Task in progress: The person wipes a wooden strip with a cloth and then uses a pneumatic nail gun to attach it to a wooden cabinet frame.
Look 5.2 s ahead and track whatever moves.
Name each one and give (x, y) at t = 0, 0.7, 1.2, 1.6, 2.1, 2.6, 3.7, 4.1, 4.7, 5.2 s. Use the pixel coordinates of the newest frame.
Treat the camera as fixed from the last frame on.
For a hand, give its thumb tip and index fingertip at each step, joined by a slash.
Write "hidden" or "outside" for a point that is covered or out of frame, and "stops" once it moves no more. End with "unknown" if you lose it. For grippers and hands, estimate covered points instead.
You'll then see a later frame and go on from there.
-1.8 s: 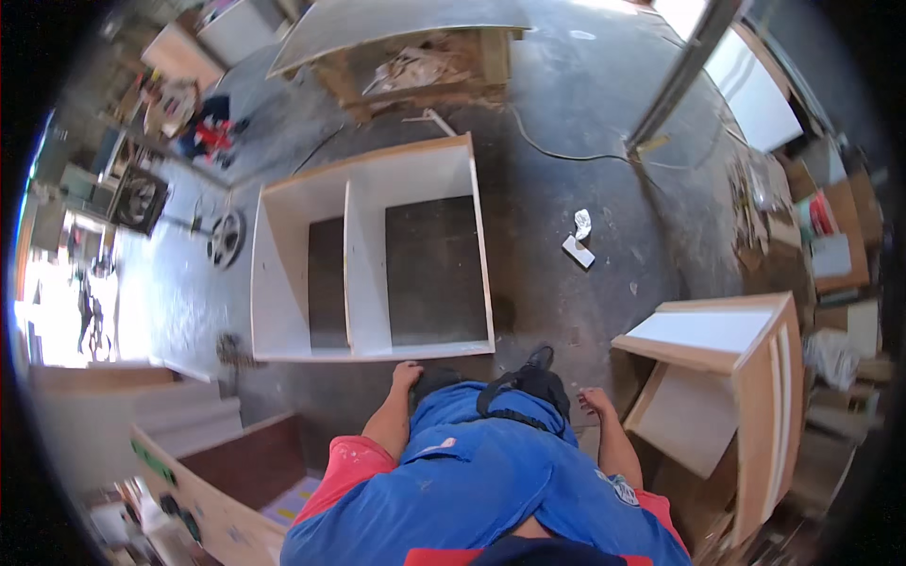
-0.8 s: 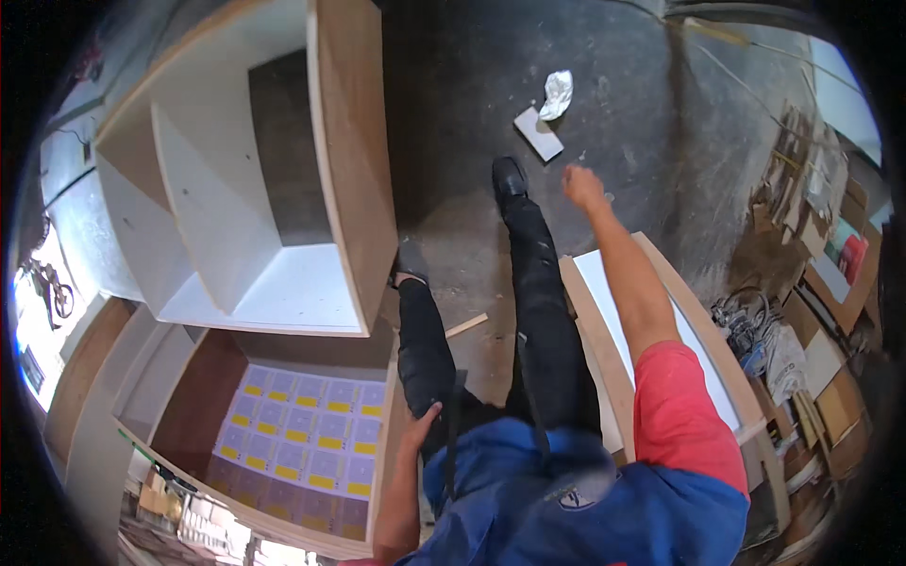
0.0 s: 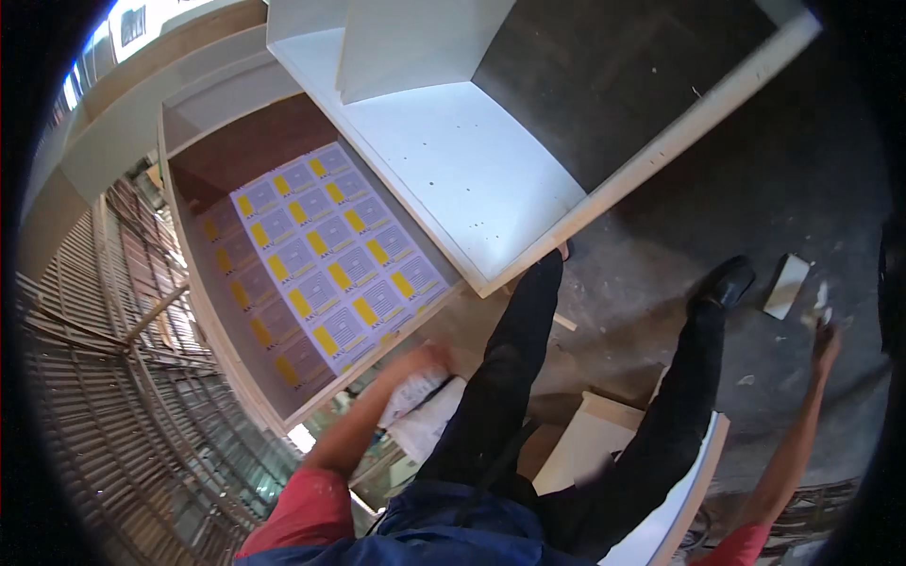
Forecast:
long wooden strip with one white face: (368, 163) (298, 168) (137, 347) (153, 427) (55, 378) hidden hidden hidden (100, 432) (123, 445)
crumpled white cloth: (821, 304) (329, 533) (147, 449) (206, 466) (213, 408) (200, 484) (262, 474) (255, 443) (232, 471) (242, 506)
left hand: (445, 355)/(445, 342) (315, 161)/(323, 154) (159, 336)/(155, 316) (168, 410)/(163, 396) (124, 443)/(113, 428) (157, 527)/(145, 527) (194, 451)/(177, 423) (169, 454)/(148, 427) (72, 397)/(62, 380) (111, 427)/(101, 413)
right hand: (827, 324)/(826, 323) outside/(568, 551) (91, 485)/(121, 445) (174, 452)/(194, 429) (194, 408)/(194, 390) (177, 471)/(178, 452) (237, 443)/(251, 416) (226, 423)/(232, 399) (235, 461)/(225, 449) (236, 502)/(250, 481)

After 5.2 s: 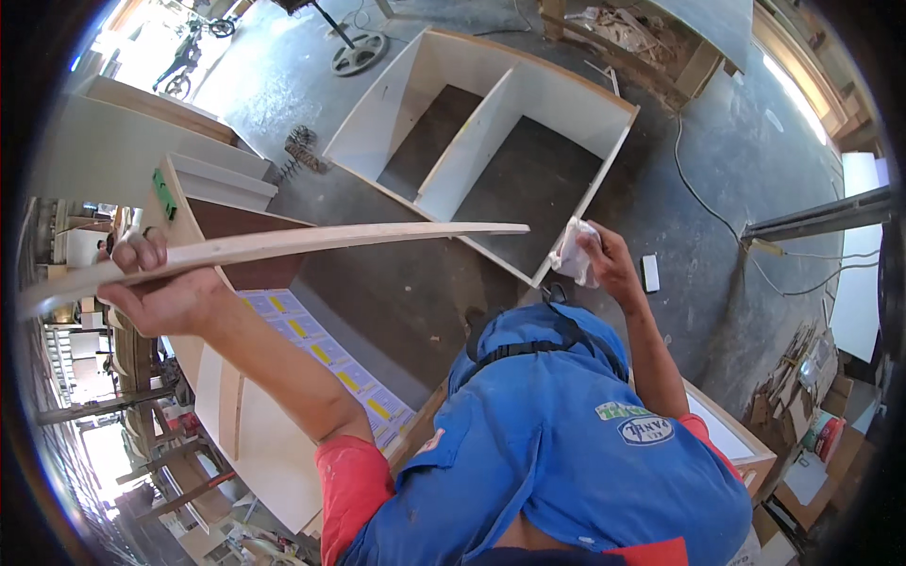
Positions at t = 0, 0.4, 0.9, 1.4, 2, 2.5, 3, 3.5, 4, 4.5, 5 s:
long wooden strip with one white face: (269, 245) (286, 268) (269, 248) (283, 155) (314, 122) (311, 121) (334, 116) (326, 113) (331, 116) (323, 118) (321, 124)
crumpled white cloth: (573, 252) (584, 245) (564, 250) (482, 141) (246, 14) outside outside outside outside outside (429, 85)
left hand: (96, 299)/(109, 251) (155, 310)/(168, 259) (181, 274)/(199, 227) (262, 153)/(284, 129) (311, 138)/(299, 96) (321, 141)/(303, 95) (347, 132)/(314, 88) (332, 134)/(325, 89) (336, 135)/(330, 92) (322, 139)/(326, 90) (330, 115)/(314, 123)
right hand: (577, 234)/(568, 240) (585, 227)/(576, 226) (567, 228)/(554, 235) (464, 97)/(454, 119) outside/(213, 14) unknown

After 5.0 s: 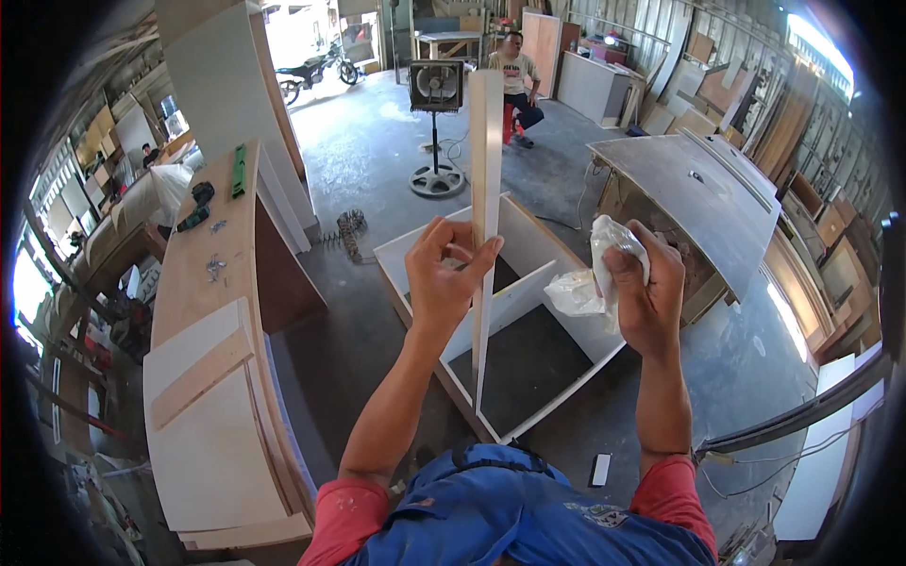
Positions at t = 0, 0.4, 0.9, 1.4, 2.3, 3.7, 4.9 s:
long wooden strip with one white face: (486, 241) (474, 253) (470, 299) (462, 292) (462, 288) (492, 302) (484, 253)
crumpled white cloth: (600, 270) (618, 315) (608, 366) (611, 377) (599, 381) (592, 379) (556, 209)
left hand: (496, 240)/(481, 237) (482, 196)/(464, 194) (482, 192)/(457, 194) (449, 200)/(445, 192) (475, 229)/(468, 214) (454, 157)/(455, 123) (473, 200)/(478, 174)
right hand: (606, 244)/(613, 257) (636, 279)/(628, 269) (631, 331)/(619, 329) (626, 349)/(618, 349) (610, 354)/(610, 364) (596, 357)/(600, 365) (542, 170)/(541, 172)

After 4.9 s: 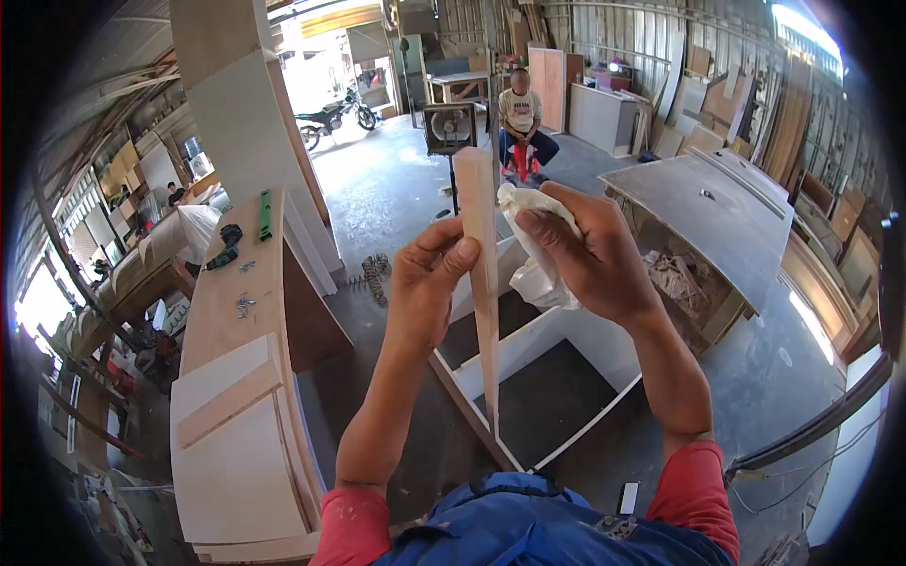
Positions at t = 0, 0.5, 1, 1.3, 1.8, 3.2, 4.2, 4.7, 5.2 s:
long wooden strip with one white face: (484, 290) (488, 285) (487, 274) (484, 275) (482, 269) (490, 289) (462, 280) (429, 282) (412, 307)
crumpled white cloth: (537, 248) (542, 213) (517, 268) (524, 274) (511, 319) (509, 346) (522, 352) (518, 375) (524, 384)
left hand: (472, 245)/(476, 222) (474, 238)/(480, 221) (474, 233)/(478, 214) (472, 233)/(475, 213) (461, 230)/(471, 210) (493, 358)/(498, 346) (485, 344)/(484, 328) (449, 329)/(454, 311) (405, 319)/(418, 302)
right hand: (519, 216)/(524, 217) (530, 187)/(542, 197) (506, 274)/(523, 272) (515, 282)/(531, 279) (501, 330)/(522, 329) (509, 358)/(524, 352) (522, 365)/(536, 353) (524, 384)/(533, 373) (524, 396)/(539, 383)

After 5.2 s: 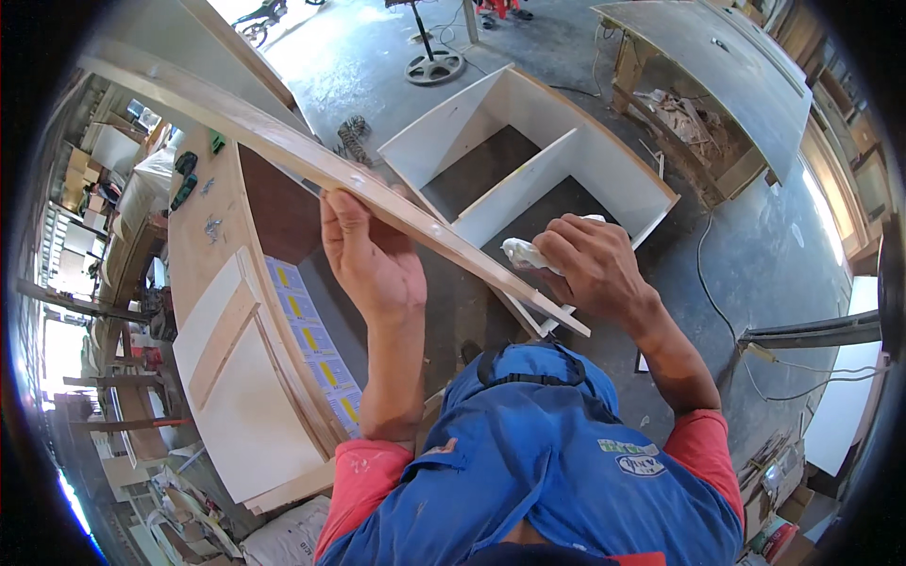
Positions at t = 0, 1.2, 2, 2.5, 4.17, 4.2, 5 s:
long wooden strip with one white face: (347, 180) (355, 241) (360, 268) (366, 270) (383, 266) (384, 265) (375, 205)
crumpled white cloth: (528, 255) (546, 296) (573, 268) (555, 315) (593, 307) (594, 306) (560, 298)
left hand: (338, 202)/(357, 170) (241, 234)/(259, 200) (228, 237)/(234, 217) (229, 233)/(235, 215) (176, 298)/(188, 289) (176, 297)/(188, 289) (440, 246)/(425, 200)
right hand: (530, 270)/(548, 252) (558, 297)/(567, 292) (568, 279)/(576, 271) (560, 324)/(548, 317) (588, 301)/(594, 296) (591, 299)/(596, 294) (558, 271)/(545, 259)

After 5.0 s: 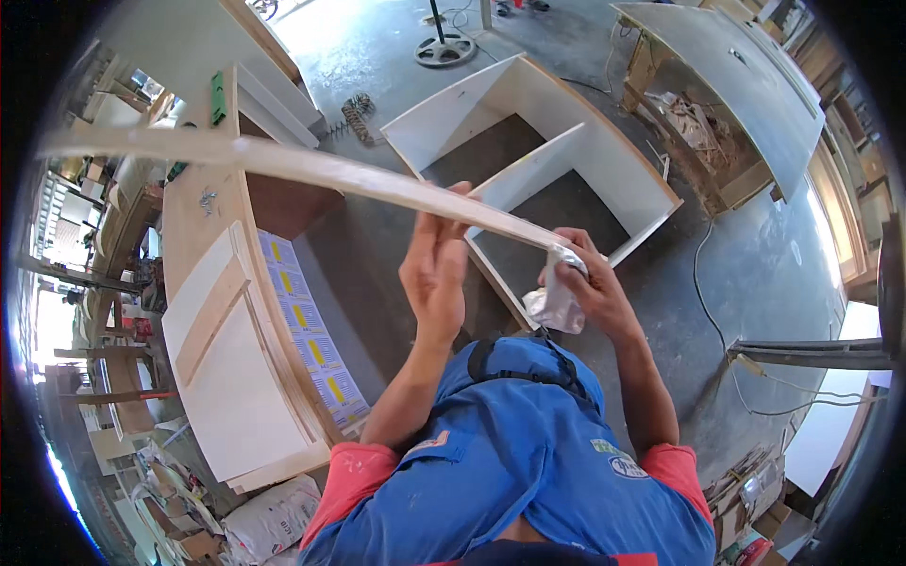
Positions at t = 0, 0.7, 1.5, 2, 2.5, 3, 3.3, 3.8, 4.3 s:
long wooden strip with one white face: (375, 184) (390, 151) (439, 124) (407, 127) (400, 137) (369, 144) (362, 154) (369, 164) (319, 133)
crumpled white cloth: (558, 294) (528, 277) (517, 250) (516, 290) (508, 294) (508, 321) (513, 319) (507, 323) (540, 295)
left hand: (440, 232)/(427, 182) (392, 191)/(396, 154) (434, 204)/(445, 172) (391, 165)/(408, 130) (379, 169)/(394, 129) (330, 146)/(343, 107) (316, 142)/(333, 109) (302, 134)/(323, 111) (302, 144)/(325, 128)
right hand: (558, 266)/(546, 253) (516, 262)/(522, 255) (494, 230)/(494, 221) (494, 281)/(500, 271) (483, 286)/(494, 277) (495, 316)/(502, 307) (500, 317)/(509, 309) (504, 325)/(512, 316) (532, 278)/(538, 275)

